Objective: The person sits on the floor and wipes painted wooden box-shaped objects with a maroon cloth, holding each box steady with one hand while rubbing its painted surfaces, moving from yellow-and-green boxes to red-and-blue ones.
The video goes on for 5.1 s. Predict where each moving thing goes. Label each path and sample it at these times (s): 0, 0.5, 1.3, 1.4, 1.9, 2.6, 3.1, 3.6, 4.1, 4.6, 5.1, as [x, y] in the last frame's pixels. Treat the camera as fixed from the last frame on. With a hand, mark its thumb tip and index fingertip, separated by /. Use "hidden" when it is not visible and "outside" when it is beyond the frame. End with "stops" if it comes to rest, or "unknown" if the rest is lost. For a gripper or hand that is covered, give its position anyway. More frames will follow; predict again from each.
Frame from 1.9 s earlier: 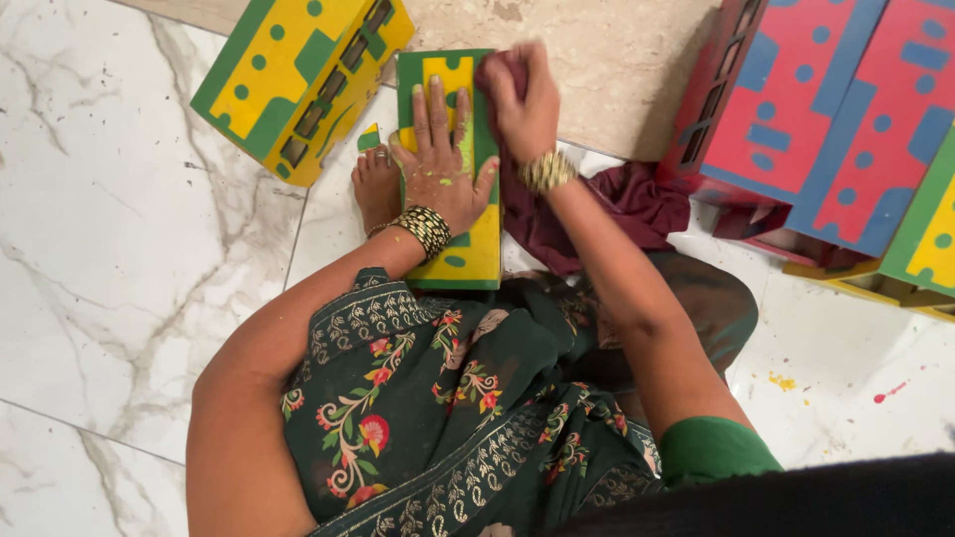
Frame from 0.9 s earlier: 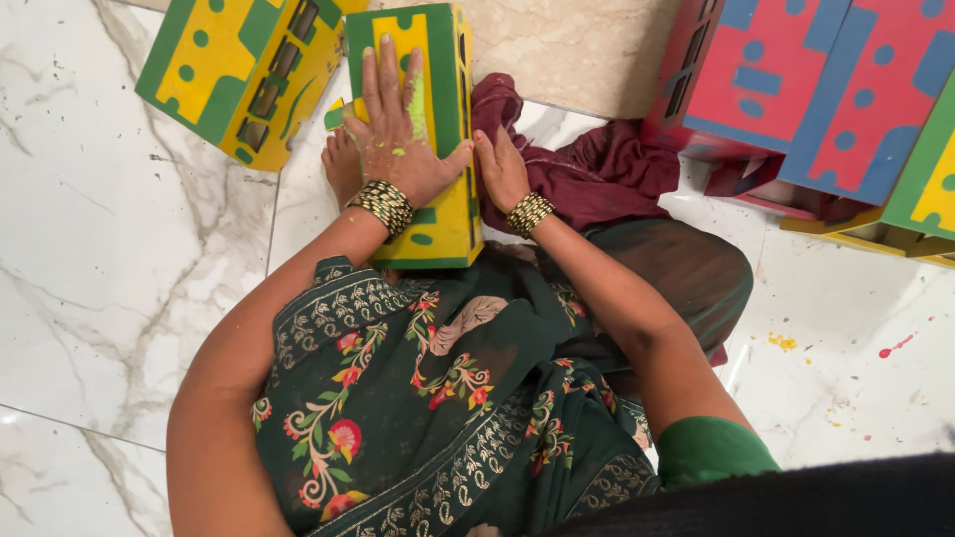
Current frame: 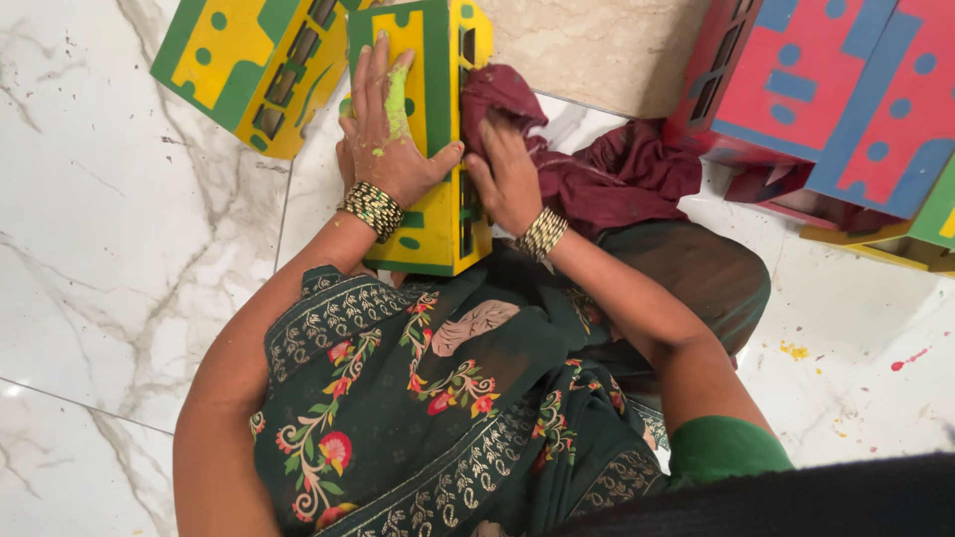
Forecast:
yellow-and-green wooden toy bus: [418, 137] [401, 134] [399, 131] [398, 132] [405, 134] [405, 130] [429, 104] [433, 22] outside [405, 6] [405, 6]
maroon cloth: [579, 161] [577, 156] [592, 190] [591, 190] [610, 182] [616, 191] [621, 193] [613, 197] [616, 190] [695, 219] [688, 208]
left hand: [459, 148]/[405, 53] [459, 131]/[394, 42] [464, 121]/[397, 32] [463, 122]/[397, 33] [460, 123]/[399, 34] [458, 122]/[396, 36] [489, 105]/[434, 17] [492, 13]/outside [444, 42]/outside [457, 99]/[438, 35] unknown
right hand: [471, 161]/[484, 121] [479, 129]/[473, 112] [484, 214]/[490, 196] [486, 210]/[492, 195] [514, 174]/[533, 178] [507, 212]/[525, 216] [520, 227]/[531, 218] [507, 224]/[520, 222] [520, 217]/[532, 209] [609, 221]/[620, 209] [576, 185]/[598, 184]

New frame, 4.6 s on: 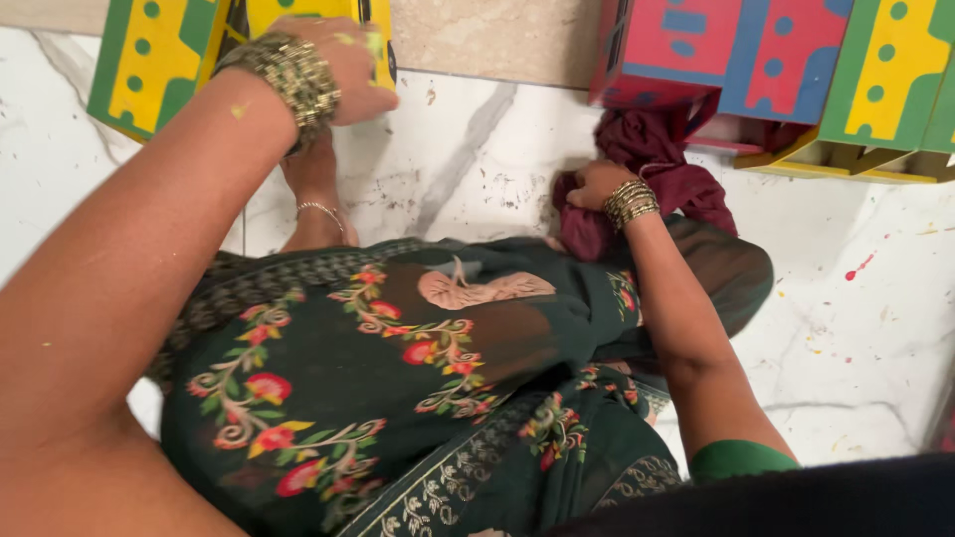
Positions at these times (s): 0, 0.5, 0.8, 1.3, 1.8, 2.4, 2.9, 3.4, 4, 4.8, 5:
maroon cloth: [645, 182] [633, 170] [639, 177] [629, 144] [618, 143] [634, 106] [620, 133] [630, 124] [620, 128] [627, 136] [621, 137]
red-and-blue wooden toy bus: [671, 33] [670, 34] [668, 34] [536, 76] [514, 64] [510, 54] [526, 38] [512, 57] [520, 48] [507, 35] [472, 39]
right hand: [565, 199]/[575, 186] [526, 167]/[547, 163] [522, 206]/[513, 157] [647, 112]/[658, 86] [510, 165]/[507, 136] outside [491, 153]/[483, 110] outside [558, 69]/[583, 15] [553, 46]/[570, 21] [542, 59]/[551, 33]

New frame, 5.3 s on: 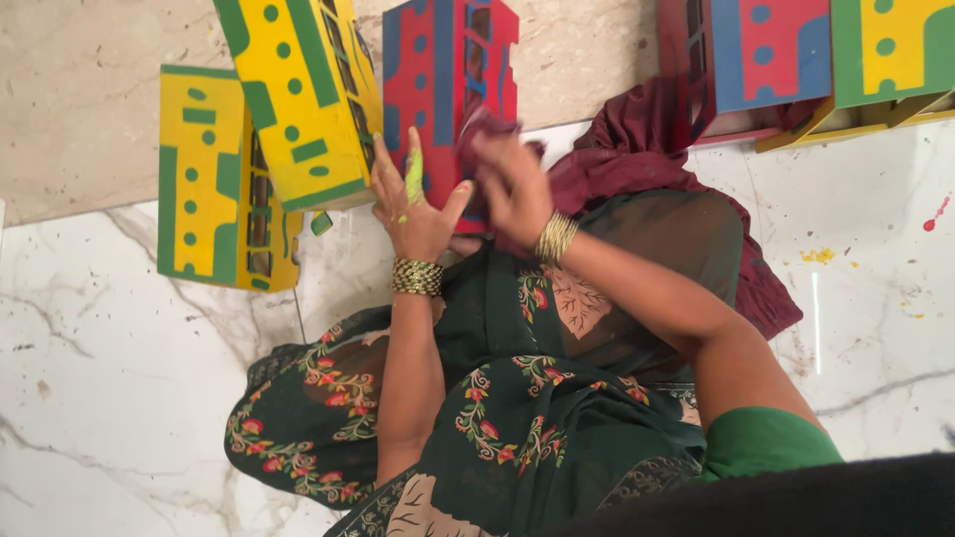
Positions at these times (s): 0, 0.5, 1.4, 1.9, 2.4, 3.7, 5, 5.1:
left hand: [470, 190]/[413, 128] [466, 192]/[426, 133] [463, 189]/[419, 133] [456, 187]/[412, 130] [446, 199]/[404, 141] [469, 184]/[427, 127] [437, 161]/[388, 124] [435, 159]/[387, 123]
right hand: [484, 173]/[476, 141] [502, 19]/outside [476, 35]/outside [496, 125]/[502, 78] [526, 91]/[514, 80] [479, 165]/[482, 160] [503, 135]/[506, 137] [511, 126]/[516, 126]

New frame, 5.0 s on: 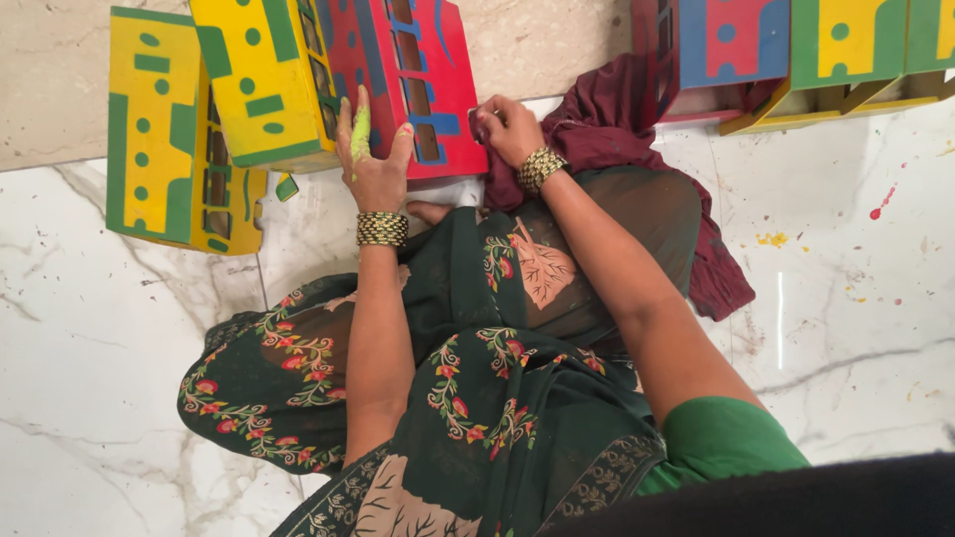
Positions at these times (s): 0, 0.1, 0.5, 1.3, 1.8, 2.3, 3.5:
maroon cloth: [597, 137] [596, 137] [596, 138] [607, 136] [597, 137] [607, 139] [571, 159]
red-and-blue wooden toy bus: [403, 75] [403, 75] [402, 74] [416, 81] [411, 71] [445, 74] [436, 63]
left hand: [409, 132]/[360, 91] [408, 131]/[359, 90] [409, 133]/[360, 92] [434, 131]/[382, 87] [421, 126]/[390, 93] [472, 121]/[438, 82] [419, 85]/[416, 80]
right hand: [479, 111]/[482, 113] [487, 102]/[492, 103] [466, 126]/[462, 113] [492, 130]/[519, 143] [470, 133]/[484, 127] [538, 97]/[554, 100] [540, 107]/[532, 124]

